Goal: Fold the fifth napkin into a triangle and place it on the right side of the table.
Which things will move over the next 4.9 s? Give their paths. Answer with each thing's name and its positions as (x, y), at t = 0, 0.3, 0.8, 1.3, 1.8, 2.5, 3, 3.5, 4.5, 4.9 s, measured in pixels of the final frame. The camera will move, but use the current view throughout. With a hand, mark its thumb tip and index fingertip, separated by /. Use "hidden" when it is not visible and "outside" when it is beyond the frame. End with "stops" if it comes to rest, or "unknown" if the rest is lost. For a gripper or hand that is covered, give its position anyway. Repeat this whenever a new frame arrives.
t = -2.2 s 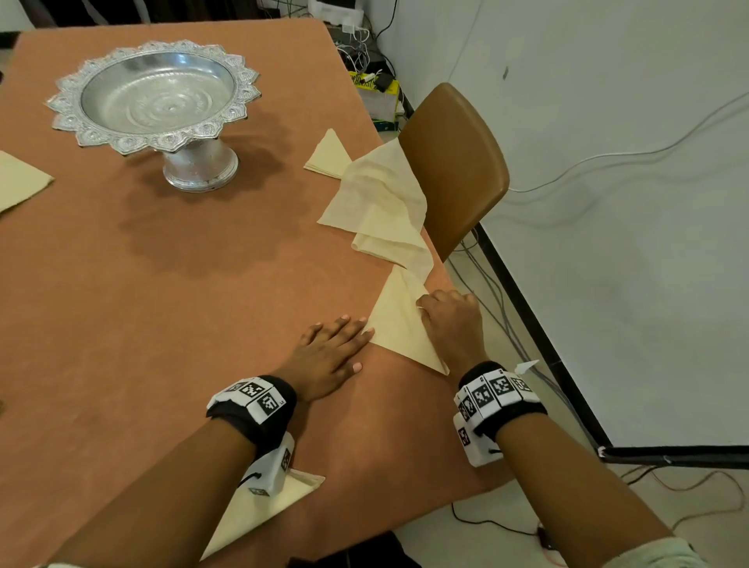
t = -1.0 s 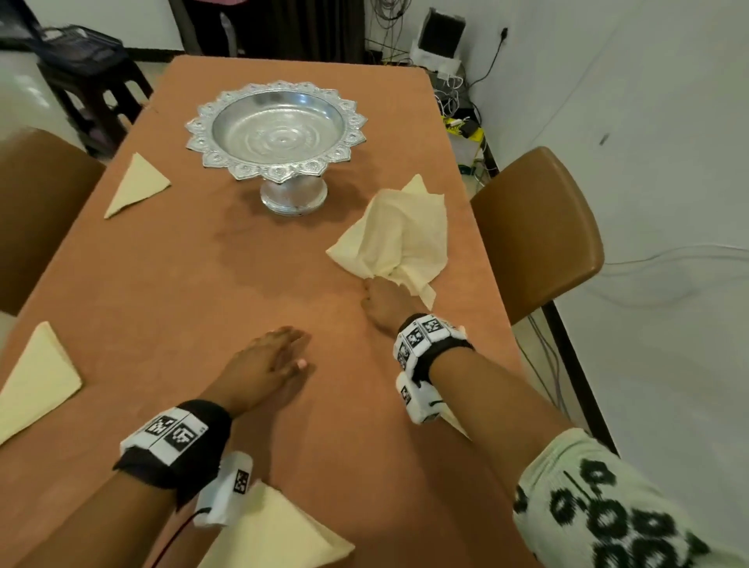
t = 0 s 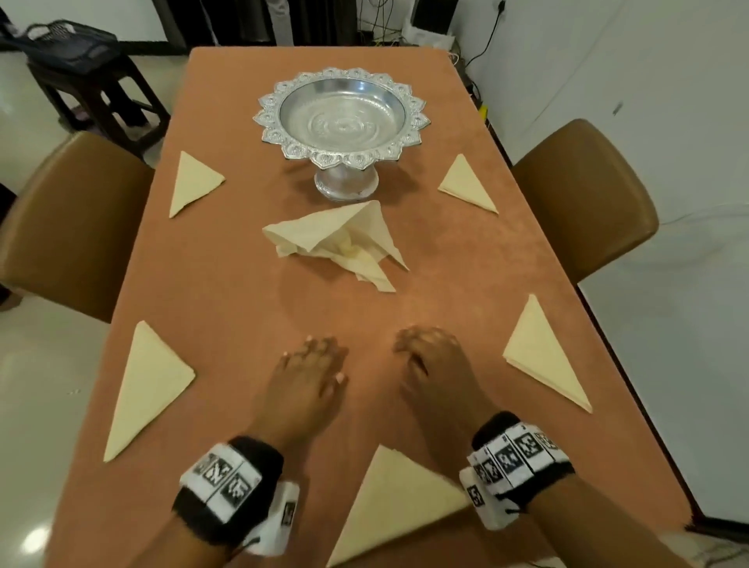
cream napkin folded in a triangle: (392, 500) (394, 486) (396, 494) (427, 557) outside outside outside outside outside outside
left hand: (343, 373)/(344, 348) (381, 557)/(376, 525) (363, 565)/(356, 556) outside/(394, 532) (371, 551)/(363, 499) (367, 550)/(360, 499) (406, 533)/(387, 481) (387, 525)/(368, 507) outside outside
right hand: (415, 357)/(395, 353) (448, 488)/(439, 474) (464, 509)/(452, 506) (460, 566)/(440, 525) (402, 545)/(390, 484) (440, 517)/(433, 460) (457, 509)/(448, 453) (454, 499)/(449, 449) (66, 418)/(63, 416) (54, 278)/(49, 279)

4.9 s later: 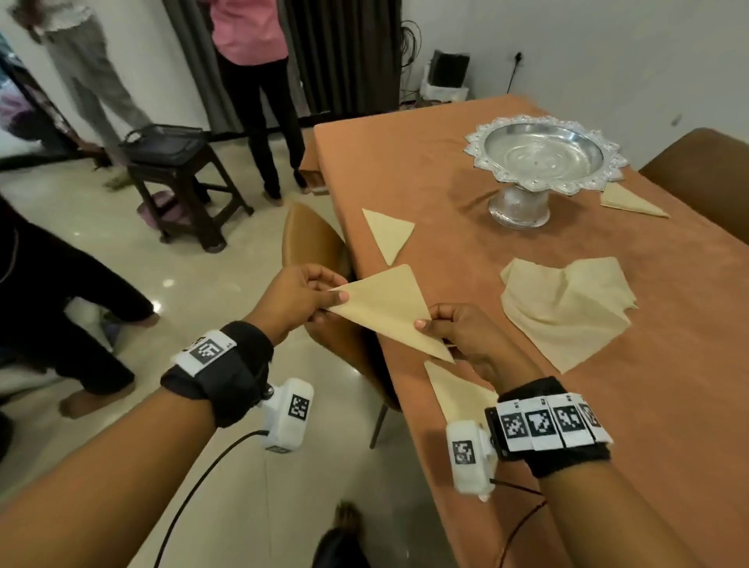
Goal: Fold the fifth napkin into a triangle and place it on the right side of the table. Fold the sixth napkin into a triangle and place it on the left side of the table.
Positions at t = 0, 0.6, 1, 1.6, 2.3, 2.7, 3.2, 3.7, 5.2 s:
cream napkin folded in a triangle: (392, 308) (332, 136) (344, 134) (351, 145) (358, 152) stops
cream cloth napkin: (568, 307) (568, 307) (568, 307) (568, 307) (568, 307) (568, 307) (562, 301) (570, 330) (673, 462)
left hand: (345, 293)/(343, 284) (317, 136)/(315, 128) (331, 132)/(332, 128) (338, 140)/(342, 133) (358, 116)/(362, 113) (477, 293)/(479, 289) (588, 363)/(569, 342) (641, 400)/(634, 396) (691, 369)/(681, 382)
right hand: (416, 323)/(416, 325) (353, 163)/(356, 159) (352, 153)/(356, 150) (355, 164)/(357, 157) (388, 166)/(393, 164) (505, 373)/(507, 370) (645, 453)/(640, 443) (644, 402)/(649, 348) outside

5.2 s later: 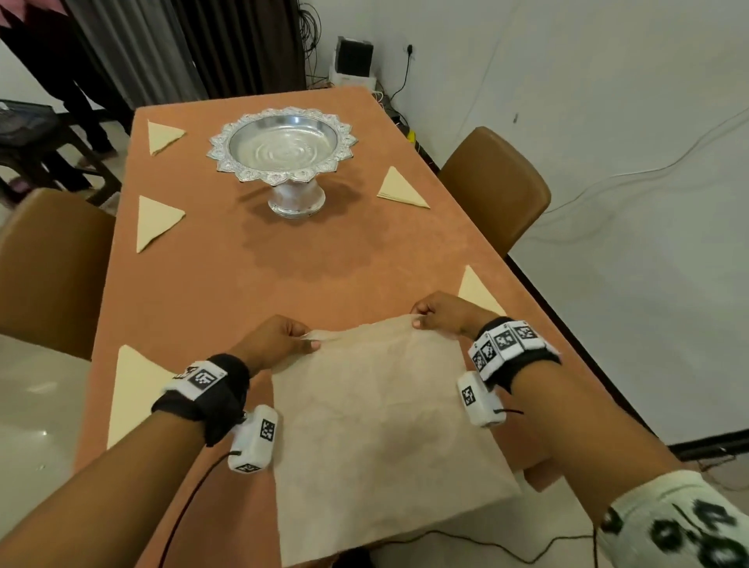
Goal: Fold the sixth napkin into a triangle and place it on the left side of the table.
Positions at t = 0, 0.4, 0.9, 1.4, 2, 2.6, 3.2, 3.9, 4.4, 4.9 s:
cream cloth napkin: (380, 427) (361, 393) (357, 384) (357, 384) (413, 486) (358, 402) (360, 371) (367, 397) (379, 422) (377, 421)
left hand: (319, 343)/(314, 356) (315, 339)/(308, 310) (346, 408)/(310, 371) (375, 552)/(338, 486) outside (285, 325)/(284, 322) (312, 436)/(309, 417) (312, 510)/(310, 516) (341, 394)/(333, 373) (319, 373)/(298, 347)
right hand: (413, 323)/(416, 329) (391, 309)/(384, 284) (380, 386)/(383, 347) (463, 514)/(441, 448) (540, 537)/(535, 538) (395, 303)/(392, 302) (424, 364)/(416, 359) (477, 456)/(470, 456) (410, 383)/(400, 354) (392, 352)/(399, 321)

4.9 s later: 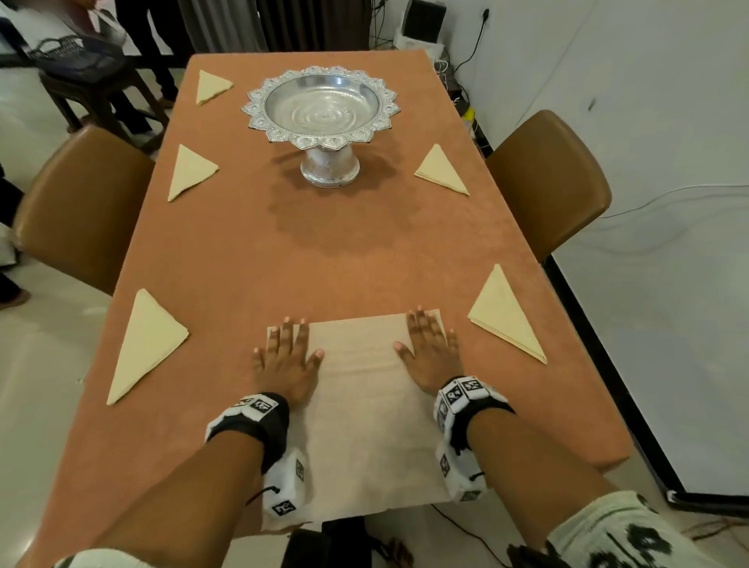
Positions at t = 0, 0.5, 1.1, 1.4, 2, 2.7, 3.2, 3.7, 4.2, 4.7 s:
cream cloth napkin: (363, 410) (363, 410) (363, 410) (363, 410) (363, 410) (363, 397) (361, 364) (363, 366) (369, 382) (366, 389)
left hand: (318, 350)/(303, 321) (309, 404)/(289, 371) (300, 476)/(279, 434) (343, 395)/(327, 356) (285, 335)/(283, 316) (290, 322)/(289, 309) (281, 291)/(285, 291) (277, 332)/(280, 327) (281, 433)/(286, 432) (280, 451)/(275, 444)
right hand: (396, 342)/(411, 312) (410, 400)/(425, 358) (441, 454)/(448, 411) (390, 383)/(396, 341) (436, 311)/(428, 288) (428, 309)/(424, 301) (421, 279)/(420, 277) (444, 315)/(436, 313) (467, 412)/(461, 408) (468, 420)/(460, 417)

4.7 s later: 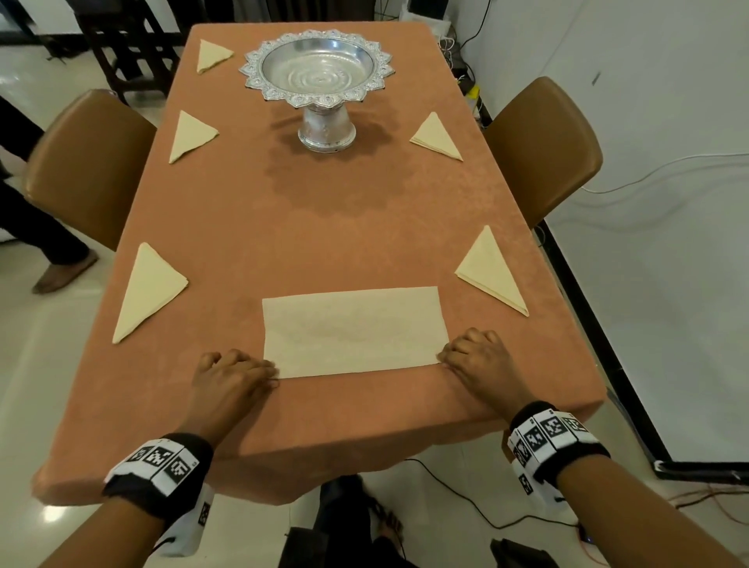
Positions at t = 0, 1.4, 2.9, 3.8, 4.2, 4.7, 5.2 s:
cream cloth napkin: (353, 331) (365, 390) (377, 389) (377, 389) (377, 389) (377, 389) (395, 387)
left hand: (271, 383)/(268, 380) (279, 351)/(276, 357) (346, 389)/(322, 353) (311, 371)/(283, 343) (352, 372)/(333, 338) (408, 311)/(408, 279) (448, 327)/(449, 327)
right hand: (449, 362)/(443, 362) (445, 333)/(442, 335) (431, 356)/(448, 324) (417, 367)/(428, 330) (418, 366)/(428, 331) (472, 360)/(476, 337) (450, 371)/(470, 343)

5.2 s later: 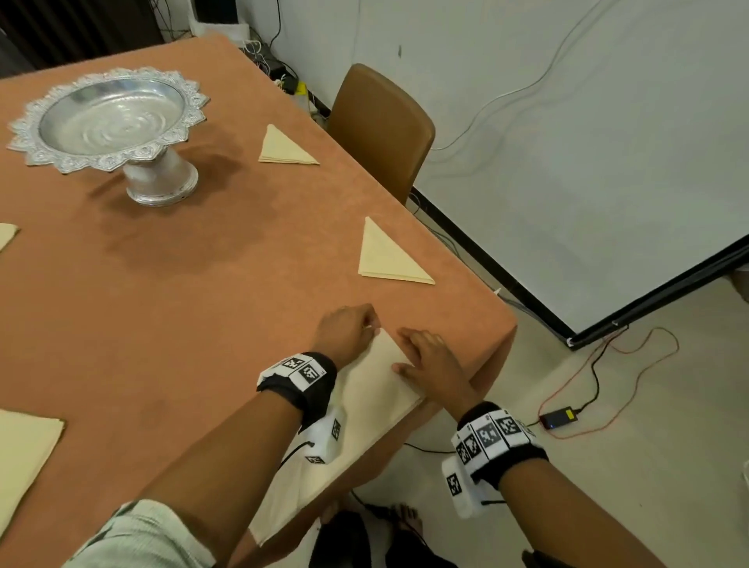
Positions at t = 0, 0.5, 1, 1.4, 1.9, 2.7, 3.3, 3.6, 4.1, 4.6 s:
cream cloth napkin: (351, 416) (288, 376) (264, 310) (266, 311) (279, 339) (289, 344) (341, 424) (342, 431) (342, 422) (342, 422)
left hand: (374, 327)/(375, 327) (278, 284)/(277, 270) (203, 264)/(205, 256) (203, 287)/(204, 276) (267, 375)/(273, 377) (263, 437)/(256, 430) (326, 495)/(316, 507) (311, 447)/(299, 418) (304, 439)/(285, 406) (322, 397)/(299, 369)
right hand: (394, 366)/(399, 332) (345, 285)/(342, 285) (267, 234)/(261, 236) (275, 252)/(276, 261) (338, 335)/(335, 340) (374, 350)/(363, 350) (419, 430)/(403, 434) (379, 410)/(356, 391) (349, 381)/(350, 341) (355, 394)/(347, 356)

